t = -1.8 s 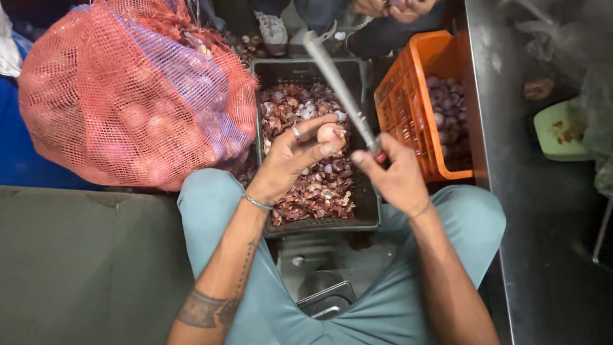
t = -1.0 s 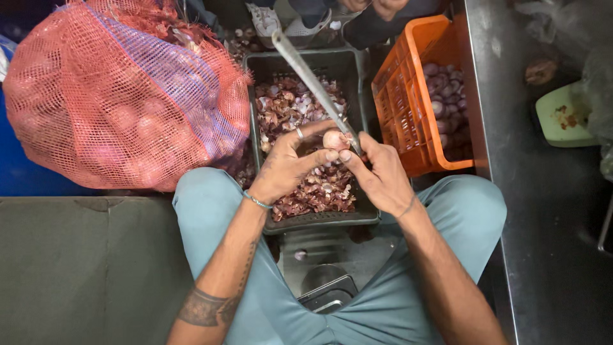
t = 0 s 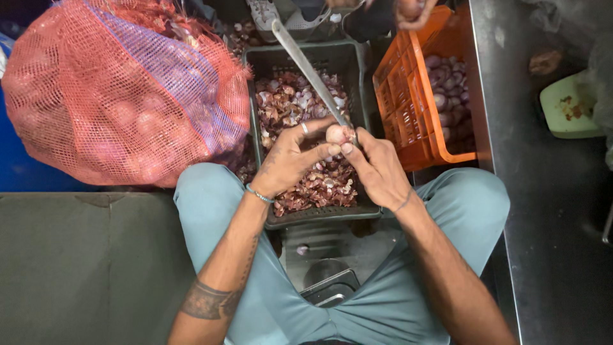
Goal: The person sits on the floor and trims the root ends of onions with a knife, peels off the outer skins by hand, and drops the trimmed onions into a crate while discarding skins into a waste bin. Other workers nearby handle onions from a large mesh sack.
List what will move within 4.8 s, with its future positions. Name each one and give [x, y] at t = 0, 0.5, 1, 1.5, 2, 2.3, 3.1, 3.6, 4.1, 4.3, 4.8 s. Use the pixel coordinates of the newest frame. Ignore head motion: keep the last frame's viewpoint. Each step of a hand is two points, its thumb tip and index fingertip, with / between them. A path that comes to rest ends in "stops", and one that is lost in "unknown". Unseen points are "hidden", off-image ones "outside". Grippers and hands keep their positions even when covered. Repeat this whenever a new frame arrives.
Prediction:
long knife with red handle: [320, 88] [314, 97] [345, 80] [320, 87] [328, 80] [361, 81] [316, 95] [315, 95] [309, 97] [312, 99] [319, 85]
small pale onion: [338, 135] [336, 133] [322, 119] [337, 135] [333, 138] [321, 133] [332, 135] stops
left hand: [337, 149]/[340, 122] [341, 150]/[339, 124] [321, 128]/[315, 105] [331, 145]/[336, 126] [327, 139]/[336, 126] [319, 127]/[328, 116] [327, 151]/[334, 120] [330, 151]/[336, 121] [331, 149]/[339, 121] [334, 148]/[340, 121] [323, 131]/[331, 123]
right hand: [344, 143]/[342, 139] [349, 135]/[340, 146] [366, 119]/[371, 129] [341, 149]/[345, 136] [344, 145]/[346, 140] [354, 135]/[357, 132] [336, 154]/[361, 150] [338, 152]/[356, 153] [337, 148]/[343, 154] [341, 145]/[341, 157] [351, 130]/[346, 156]

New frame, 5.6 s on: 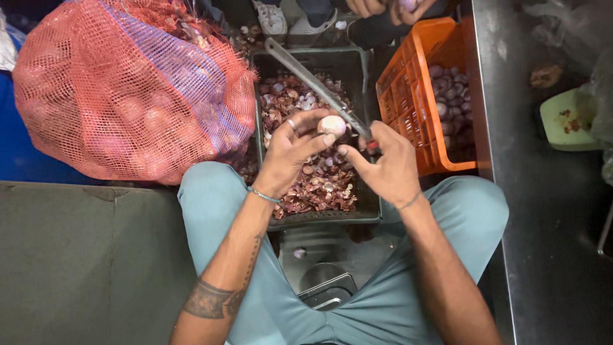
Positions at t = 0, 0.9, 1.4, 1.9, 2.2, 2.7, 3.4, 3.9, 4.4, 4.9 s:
long knife with red handle: [324, 95] [321, 89] [325, 91] [330, 81] [336, 81] [328, 84] [345, 74] [333, 83] hidden hidden
small pale onion: [331, 127] [333, 122] [332, 122] [335, 139] [340, 148] [334, 140] [333, 136] [332, 139] [342, 133] hidden
left hand: [328, 139]/[327, 114] [326, 131]/[330, 114] [324, 131]/[327, 115] [337, 149]/[331, 129] [340, 161]/[334, 138] [333, 151]/[330, 133] [332, 146]/[332, 125] [334, 144]/[337, 131] [353, 144]/[340, 128] [411, 128]/[419, 113]
right hand: [343, 148]/[369, 149] [348, 136]/[359, 140] [356, 133]/[362, 137] [348, 141]/[346, 133] [353, 150]/[347, 138] [344, 149]/[342, 134] [343, 144]/[344, 130] [345, 149]/[346, 133] [330, 172]/[347, 152] [365, 226]/[367, 212]

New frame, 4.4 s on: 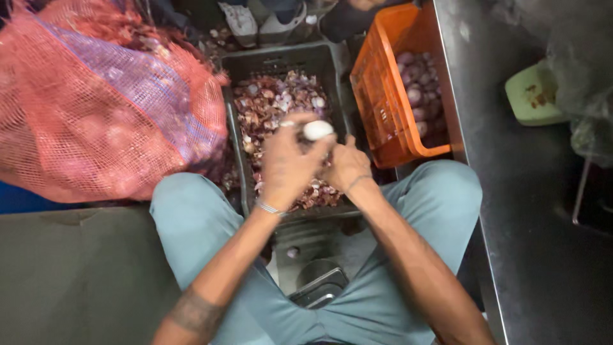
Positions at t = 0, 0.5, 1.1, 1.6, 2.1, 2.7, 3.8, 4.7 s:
long knife with red handle: hidden hidden [370, 165] [364, 162] [362, 163] [353, 148] [327, 109] [342, 133]
dark reddish onion scrap: hidden hidden hidden hidden hidden [301, 163] [315, 135] hidden
left hand: [330, 140]/[315, 126] [387, 119]/[393, 102] [336, 176]/[341, 161] [291, 196]/[289, 189] [308, 188]/[309, 173] [303, 146]/[317, 156] [313, 131]/[321, 126] [330, 182]/[304, 165]
right hand: [314, 169]/[330, 148] [354, 220]/[355, 206] [397, 192]/[397, 175] [387, 188]/[386, 169] [389, 191]/[386, 173] [377, 173]/[376, 163] [349, 141]/[350, 133] [358, 167]/[365, 151]

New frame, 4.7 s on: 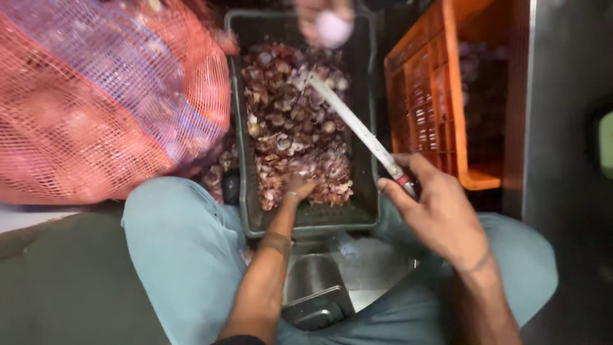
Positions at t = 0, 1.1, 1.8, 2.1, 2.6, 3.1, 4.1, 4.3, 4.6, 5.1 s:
long knife with red handle: [367, 139] [363, 141] [356, 124] [348, 96] [338, 75] [320, 94] [326, 85] [325, 87] [323, 84] [337, 81]
small pinkish onion: hidden hidden [309, 127] [326, 125] [338, 142] [342, 144] [346, 135] [349, 140] [349, 136] [316, 114]
left hand: [336, 174]/[309, 150] [289, 177]/[292, 166] [311, 104]/[319, 120] [324, 121]/[331, 110] [330, 164]/[342, 118] [332, 163]/[341, 119] [339, 155]/[348, 113] [346, 158]/[357, 120] [347, 158]/[355, 117] [317, 118]/[306, 98]
right hand: [381, 184]/[390, 164] [382, 187]/[390, 165] [371, 160]/[379, 150] [352, 154]/[371, 138] [345, 161]/[379, 156] [345, 165]/[383, 160] [351, 150]/[356, 146] [355, 156]/[349, 140] [360, 146]/[351, 148] [389, 127]/[376, 134]

